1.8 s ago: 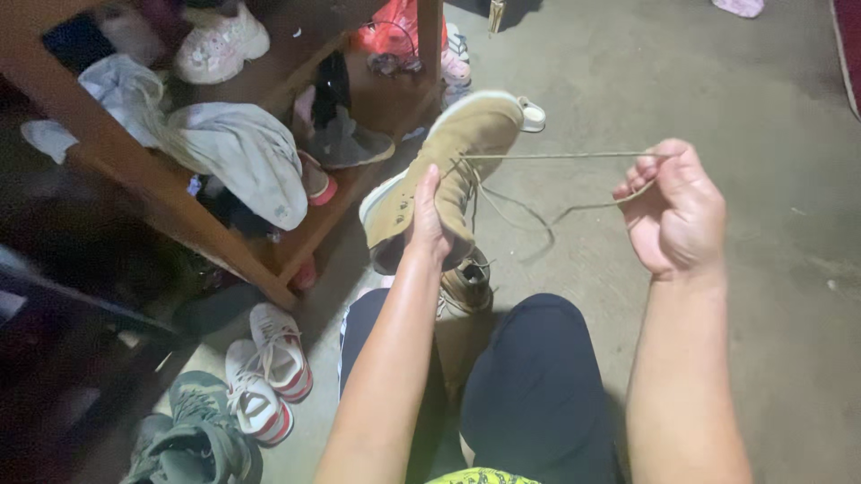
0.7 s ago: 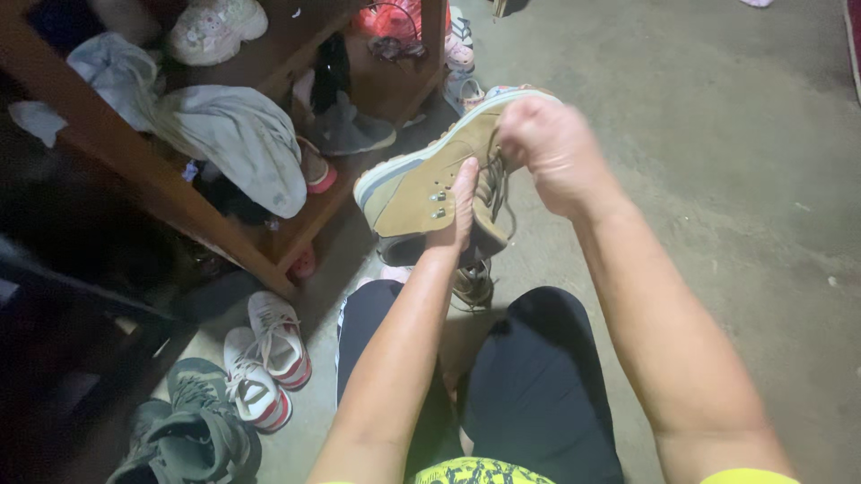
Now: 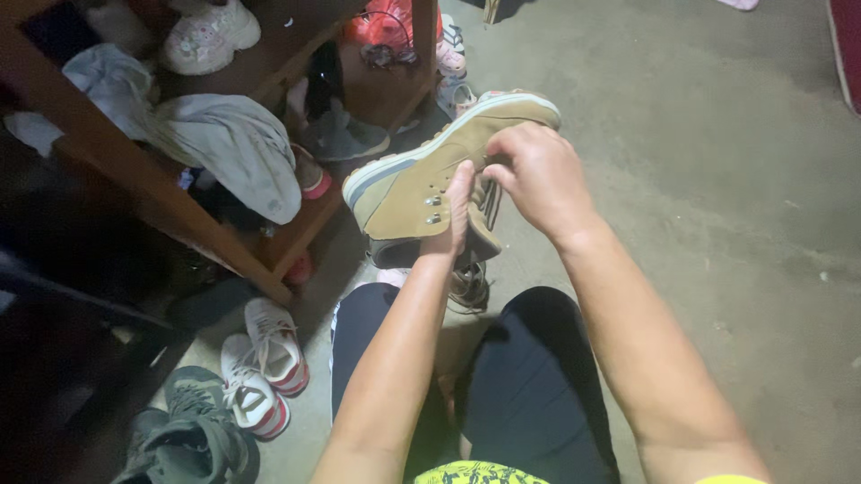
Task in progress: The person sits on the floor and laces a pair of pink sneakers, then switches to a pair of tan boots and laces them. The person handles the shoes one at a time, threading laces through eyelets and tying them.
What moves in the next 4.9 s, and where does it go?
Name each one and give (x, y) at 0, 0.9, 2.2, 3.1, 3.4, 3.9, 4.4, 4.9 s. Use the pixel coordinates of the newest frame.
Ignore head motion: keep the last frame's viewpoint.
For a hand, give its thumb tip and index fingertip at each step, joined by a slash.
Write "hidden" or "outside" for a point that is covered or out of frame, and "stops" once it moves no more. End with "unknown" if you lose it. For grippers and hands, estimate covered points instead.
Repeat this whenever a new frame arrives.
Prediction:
tan boot with white sole: (441, 175) (428, 169) (462, 169) (462, 178) (460, 181) (455, 183) (447, 156) (436, 143)
tan shoelace: (490, 195) (504, 191) (488, 203) (484, 205) (484, 204) (478, 203) (477, 184) (495, 172)
left hand: (466, 166)/(466, 154) (475, 159)/(477, 153) (436, 159)/(466, 150) (442, 170)/(470, 168) (442, 175)/(463, 168) (462, 179)/(473, 179) (448, 168)/(459, 171) (446, 149)/(454, 151)
right hand: (493, 173)/(500, 155) (544, 131)/(540, 129) (507, 153)/(510, 156) (485, 173)/(491, 168) (490, 180)/(493, 170) (501, 191)/(504, 184) (509, 193)/(509, 201) (573, 154)/(558, 168)

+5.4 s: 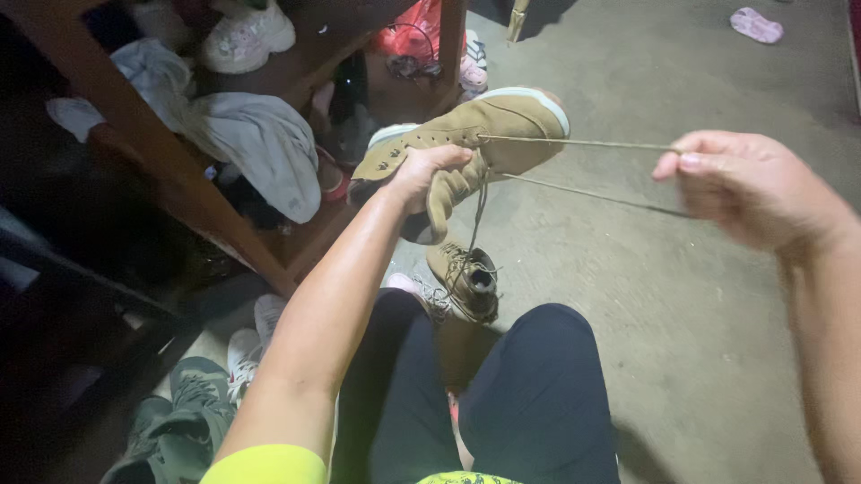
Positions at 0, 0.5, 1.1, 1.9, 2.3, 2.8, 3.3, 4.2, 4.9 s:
tan boot with white sole: (457, 148) (445, 149) (434, 159) (502, 173) (451, 159) (478, 170) (484, 174) (467, 157) (480, 170)
tan shoelace: (572, 164) (566, 160) (561, 158) (517, 207) (532, 188) (503, 186) (507, 199) (501, 200) (512, 217)
left hand: (464, 153)/(471, 157) (445, 157)/(452, 159) (422, 148)/(442, 147) (474, 144)/(499, 149) (419, 136)/(440, 142) (442, 147)/(471, 150) (453, 153)/(481, 153) (459, 172)/(469, 159) (466, 178)/(474, 178)
right hand: (656, 181)/(640, 193) (718, 177)/(696, 184) (711, 169)/(707, 184) (528, 200)/(530, 186) (598, 204)/(604, 198) (522, 204)/(518, 184) (521, 198)/(512, 186) (523, 195)/(496, 172) (537, 211)/(511, 194)

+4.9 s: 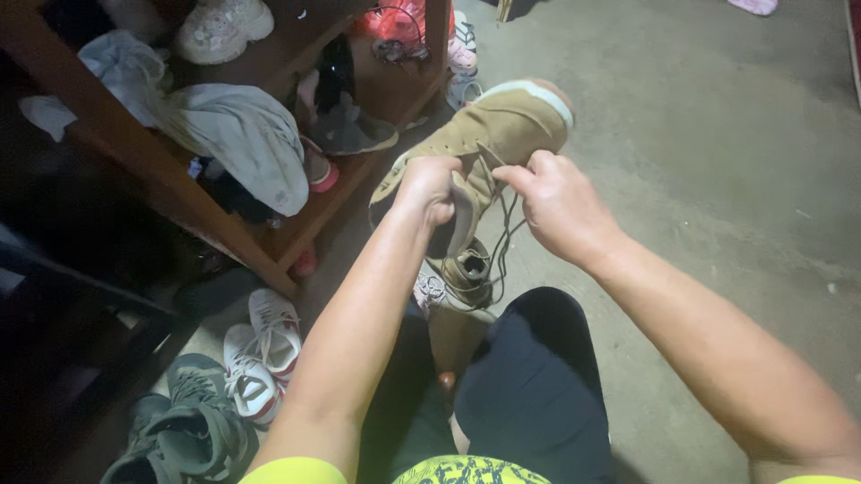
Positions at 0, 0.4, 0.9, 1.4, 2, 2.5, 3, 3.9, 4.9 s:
tan boot with white sole: (474, 155) (501, 142) (495, 139) (483, 134) (451, 149) (465, 136) (453, 137) (481, 174) (527, 134)
tan shoelace: (506, 202) (527, 170) (525, 194) (509, 194) (486, 158) (496, 160) (491, 182) (511, 214) (536, 161)
left hand: (460, 163)/(468, 163) (495, 145)/(501, 139) (489, 163)/(499, 148) (487, 159)/(495, 147) (484, 171)/(491, 175) (481, 167)/(482, 170) (460, 150)/(467, 157) (478, 158)/(485, 164) (492, 145)/(513, 115)
right hand: (531, 195)/(505, 178) (558, 155)/(556, 149) (541, 155)/(567, 111) (524, 159)/(550, 125) (499, 162)/(508, 155) (503, 161)/(512, 160) (510, 146)/(523, 141) (526, 167)/(523, 175) (550, 143)/(552, 155)

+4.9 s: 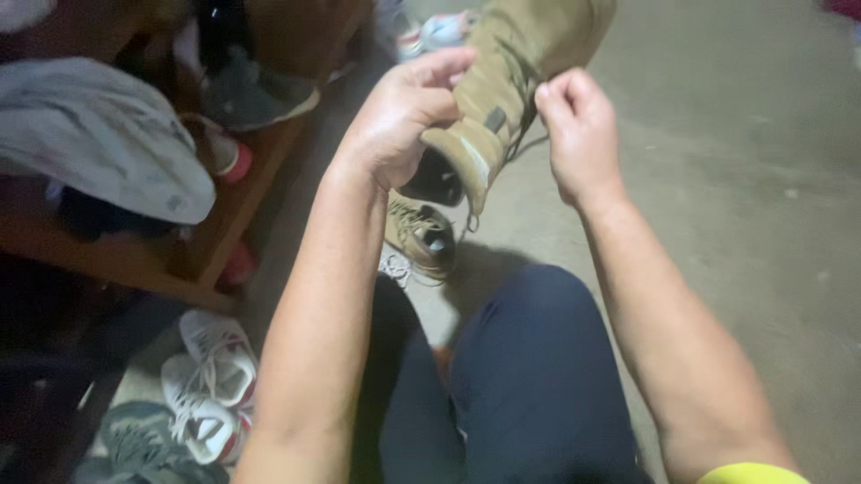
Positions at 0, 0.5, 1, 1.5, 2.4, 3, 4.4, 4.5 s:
tan boot with white sole: (509, 83) (738, 1) (632, 146) (575, 205) (518, 237) (518, 227) (523, 249) (517, 241)
tan shoelace: (525, 121) (704, 193) (655, 145) (590, 211) (552, 253) (547, 245) (537, 252) (540, 243)
left hand: (456, 110)/(485, 55) (649, 65)/outside (621, 152)/(633, 139) (564, 208)/(572, 197) (541, 222)/(536, 215) (535, 215)/(522, 208) (517, 234)/(525, 231) (518, 236)/(527, 236)
right hand: (544, 91)/(549, 110) outside/(813, 9) (667, 143)/(664, 158) (597, 212)/(599, 220) (551, 236)/(548, 239) (546, 229)/(548, 226) (547, 252)/(548, 242) (541, 260)/(536, 253)

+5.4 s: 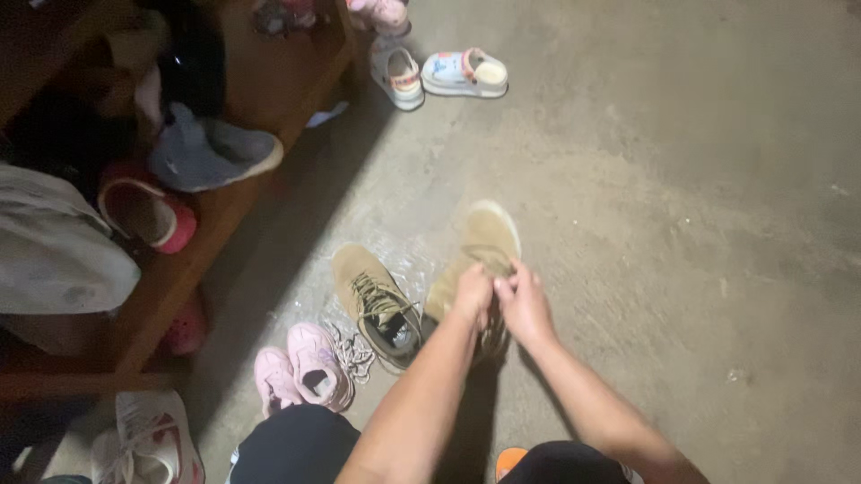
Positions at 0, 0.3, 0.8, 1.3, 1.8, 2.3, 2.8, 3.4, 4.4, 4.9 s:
tan boot with white sole: (476, 269) (447, 148) (407, 185) (408, 178) (403, 187) (392, 194) (359, 170) (382, 184) (479, 159) (468, 185)
tan shoelace: (492, 261) (470, 173) (428, 193) (446, 232) (447, 249) (445, 236) (426, 269) (403, 212) (492, 244) (484, 272)
left hand: (494, 271)/(502, 260) (475, 188)/(468, 175) (438, 224)/(430, 227) (428, 198)/(434, 184) (431, 205)/(440, 204) (423, 195)/(441, 186) (383, 177)/(389, 166) (420, 197)/(423, 188) (415, 210)/(417, 179) (316, 245)/(421, 190)
right hand: (499, 280)/(514, 256) (494, 201)/(513, 188) (444, 160)/(487, 121) (449, 162)/(471, 119) (435, 177)/(458, 121) (430, 153)/(482, 100) (450, 181)/(460, 176) (428, 180)/(448, 147) (553, 96)/(654, 39) (561, 120)/(665, 30)

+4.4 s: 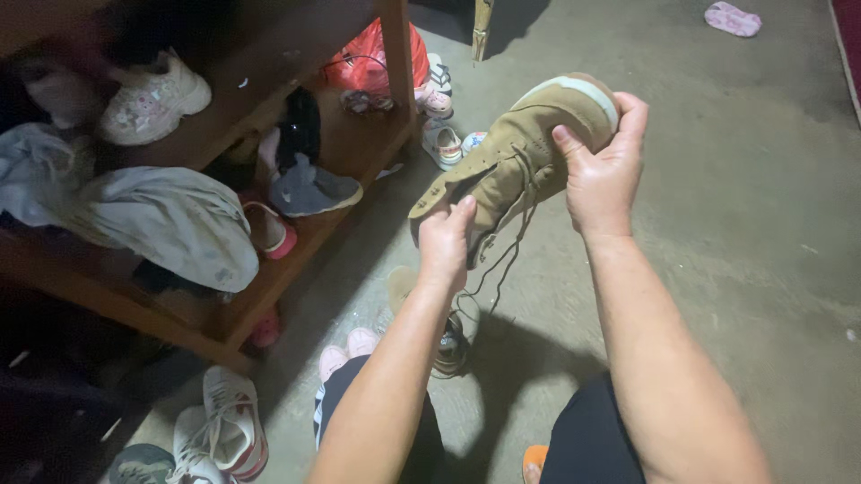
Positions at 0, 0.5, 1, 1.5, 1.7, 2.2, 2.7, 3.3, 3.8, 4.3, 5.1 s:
tan boot with white sole: (514, 164) (514, 165) (460, 198) (443, 206) (432, 202) (415, 219) (393, 209) (413, 214) (393, 200) (402, 203) (413, 211)
tan shoelace: (522, 215) (522, 213) (489, 198) (505, 214) (575, 156) (533, 230) (546, 174) (487, 236) (531, 244) (519, 266) (506, 241)
left hand: (471, 199)/(471, 184) (428, 201)/(482, 179) (444, 182)/(479, 167) (442, 185)/(465, 177) (416, 181)/(443, 171) (428, 186)/(449, 179) (382, 178)/(403, 168) (437, 191)/(449, 184) (415, 182)/(420, 167) (412, 186)/(422, 172) (446, 193)/(453, 184)
right hand: (555, 126)/(601, 99) (559, 129)/(598, 93) (496, 176)/(508, 170) (551, 149)/(539, 156) (719, 107)/(701, 118) (487, 167)/(503, 144) (658, 81)/(647, 115) (458, 193)/(472, 179) (514, 156)/(512, 158) (497, 230)/(478, 222) (498, 156)/(501, 159)

